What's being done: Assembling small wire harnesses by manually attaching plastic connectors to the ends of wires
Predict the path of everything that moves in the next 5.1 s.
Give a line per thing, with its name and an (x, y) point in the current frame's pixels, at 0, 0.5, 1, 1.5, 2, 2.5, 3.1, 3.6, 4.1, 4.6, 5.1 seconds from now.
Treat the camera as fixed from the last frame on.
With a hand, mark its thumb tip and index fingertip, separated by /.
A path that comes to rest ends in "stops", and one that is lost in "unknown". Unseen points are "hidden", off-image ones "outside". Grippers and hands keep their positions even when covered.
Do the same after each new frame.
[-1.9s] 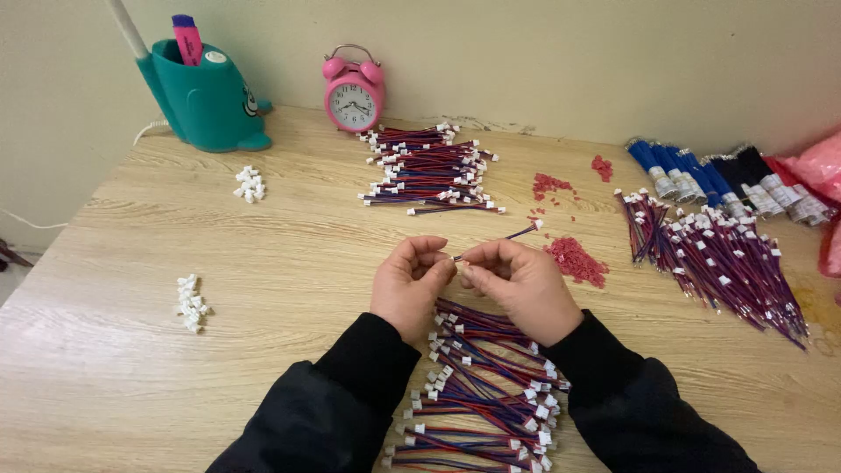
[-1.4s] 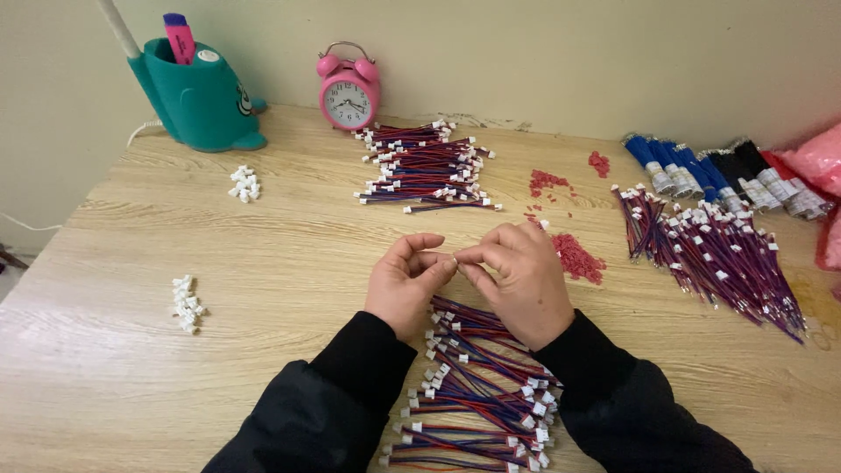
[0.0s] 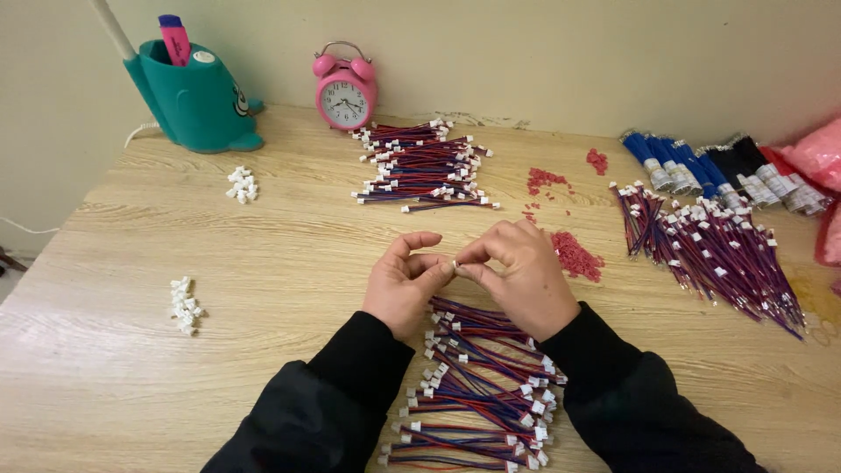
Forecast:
red and blue wire with white connectors: (481, 261) (486, 263) (484, 272) (477, 285) (491, 304) (491, 304) hidden hidden hidden hidden hidden
red and blue wire with white connectors: (451, 205) (451, 205) (451, 205) (428, 211) (494, 258) (503, 295) (569, 234) (493, 273) (530, 298) (522, 307) (504, 278)
pile of red and blue wire harnesses: (480, 389) (480, 389) (480, 389) (480, 389) (480, 389) (480, 389) (493, 410) stops
left hand: (450, 267)/(437, 240) (452, 267)/(438, 238) (453, 283)/(453, 250) (445, 283)/(457, 261) (436, 252)/(443, 246) (456, 267)/(456, 246) (506, 347)/(498, 343) (465, 275)/(470, 268) (487, 298)/(492, 289) (474, 301)/(478, 298) (459, 281)/(462, 270)
right hand: (457, 268)/(457, 260) (466, 267)/(461, 263) (475, 250)/(466, 248) (432, 212)/(438, 208) (485, 241)/(482, 242) (493, 288)/(504, 275) (566, 235)/(572, 248) (503, 271)/(499, 268) (540, 231)/(545, 234) (550, 216)/(554, 221) (532, 228)/(540, 232)

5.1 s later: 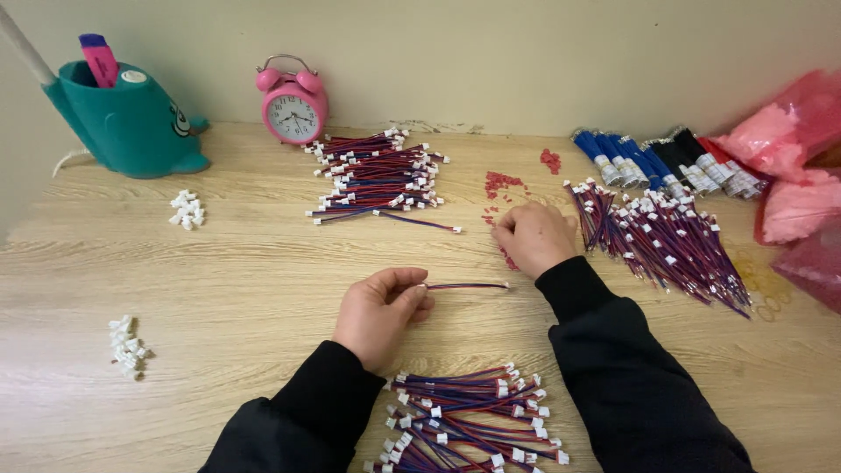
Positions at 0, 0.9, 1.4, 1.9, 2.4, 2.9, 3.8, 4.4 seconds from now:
red and blue wire with white connectors: (467, 285) (431, 251) (442, 263) (448, 260) (448, 262) (439, 266) stops
left hand: (423, 291)/(426, 279) (404, 270)/(401, 256) (404, 271)/(392, 257) (401, 273)/(388, 256) (401, 271)/(390, 257) stops
right hand: (493, 231)/(501, 235) (412, 262)/(408, 252) (403, 276)/(404, 265) (401, 274)/(405, 272) (400, 276)/(402, 277) (398, 273)/(402, 274) (410, 274)/(406, 266) (403, 273)/(399, 268)

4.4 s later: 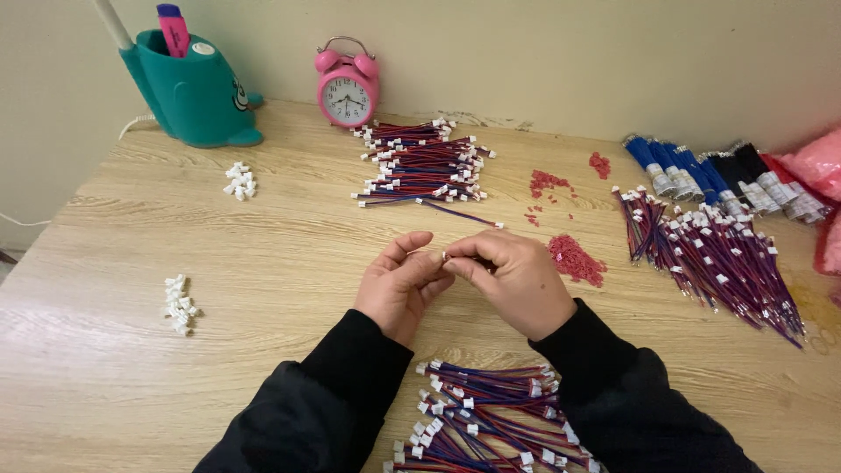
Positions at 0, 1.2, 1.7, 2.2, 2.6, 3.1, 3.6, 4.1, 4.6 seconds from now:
red and blue wire with white connectors: (482, 261) (484, 263) (481, 261) (485, 260) (481, 259) (485, 262) (487, 263) (488, 266) (495, 317)
left hand: (436, 259)/(427, 241) (438, 260)/(434, 244) (435, 259)/(430, 240) (438, 260)/(434, 241) (434, 257)/(427, 236) (443, 259)/(434, 237) (442, 259)/(432, 236) (448, 262)/(439, 240) (448, 276)/(449, 253)
right hand: (448, 262)/(444, 256) (449, 259)/(448, 260) (448, 261)/(445, 253) (451, 262)/(448, 253) (451, 257)/(446, 248) (449, 260)/(446, 258) (462, 262)/(451, 252) (460, 267)/(455, 258) (482, 222)/(486, 209)

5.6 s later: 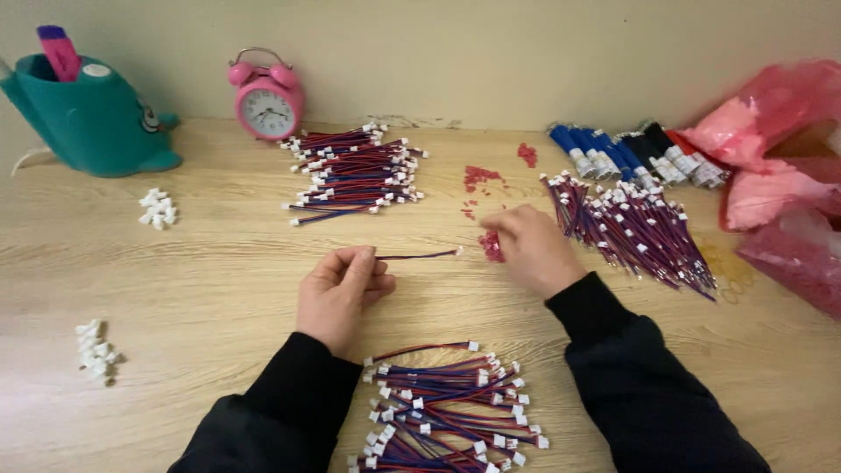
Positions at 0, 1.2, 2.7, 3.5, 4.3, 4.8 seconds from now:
red and blue wire with white connectors: (415, 255) (405, 225) (419, 256) (420, 262) (415, 326) (415, 326)
red and blue wire with white connectors: hidden hidden hidden hidden (353, 202) (384, 248)
left hand: (367, 253)/(373, 252) (362, 253)/(364, 244) (384, 261)/(373, 241) (384, 262)/(370, 240) (389, 282)/(390, 248) (347, 244)/(330, 233)
right hand: (499, 234)/(484, 230) (474, 231)/(477, 224) (380, 267)/(385, 259) (397, 268)/(389, 260) (364, 217)/(367, 201) (424, 250)/(423, 247)

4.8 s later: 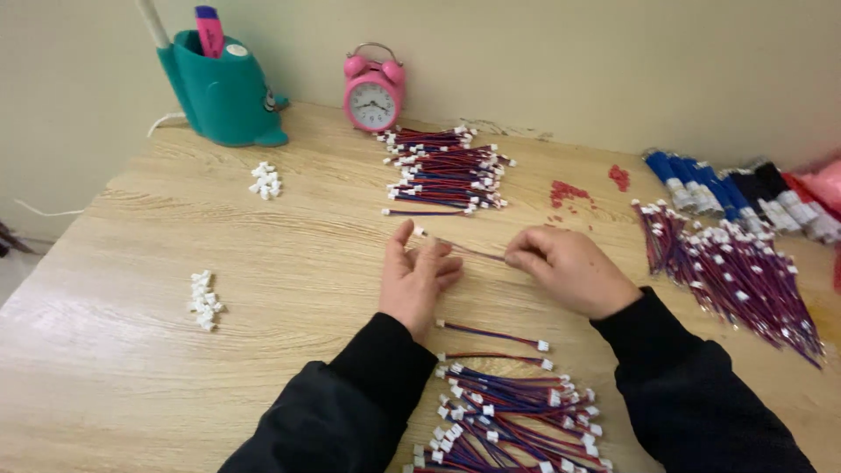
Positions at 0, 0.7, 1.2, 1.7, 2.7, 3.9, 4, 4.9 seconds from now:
red and blue wire with white connectors: (468, 250) (502, 256) (479, 248) (483, 250) (479, 244) (498, 259) stops
left hand: (431, 241)/(412, 227) (449, 252)/(453, 247) (448, 251)/(447, 242) (445, 249)/(450, 245) (450, 250)/(446, 244) (455, 257)/(444, 237) stops
right hand: (509, 258)/(507, 255) (557, 234)/(550, 234) (541, 267)/(549, 268) (541, 264)/(543, 254) (475, 268)/(472, 249) (467, 265)/(472, 259) (464, 266)/(469, 263) (474, 265)/(467, 259)

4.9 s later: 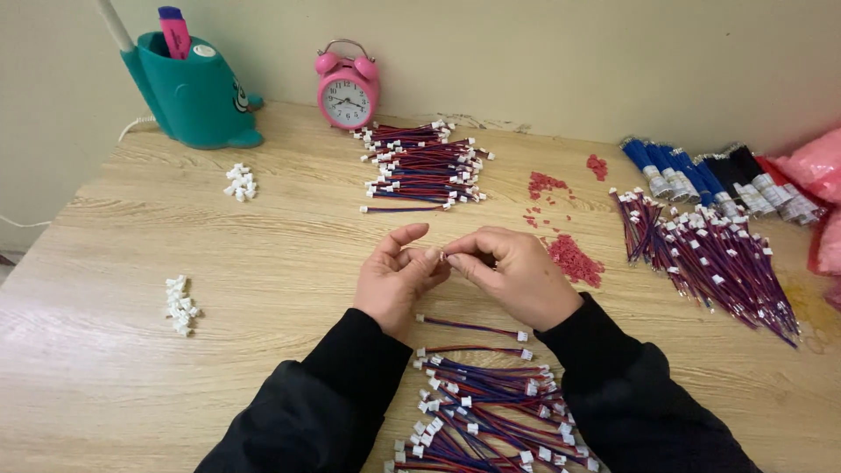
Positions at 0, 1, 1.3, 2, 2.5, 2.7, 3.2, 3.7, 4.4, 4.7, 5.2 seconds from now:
red and blue wire with white connectors: (480, 258) (479, 262) (483, 261) (471, 324) stops
red and blue wire with white connectors: (405, 209) (405, 209) (405, 209) (435, 222) (487, 243) (487, 243) (472, 229) (472, 229) (457, 246) (459, 251) (463, 250)
left hand: (433, 251)/(423, 231) (438, 257)/(431, 236) (451, 264)/(438, 236) (420, 242)/(395, 224) (441, 257)/(447, 244) (429, 251)/(436, 243) (420, 244)/(425, 236) (423, 247)/(427, 235) (427, 248)/(434, 238) (434, 251)/(438, 241) (436, 250)/(431, 236)
right hand: (451, 258)/(443, 253) (454, 264)/(445, 252) (459, 265)/(451, 257) (467, 227)/(475, 224) (523, 241)/(524, 243) (559, 205)/(547, 205) (550, 226)/(538, 221) (526, 250)/(529, 245) (465, 251)/(460, 243) (444, 266)/(442, 244) (459, 253)/(456, 244)

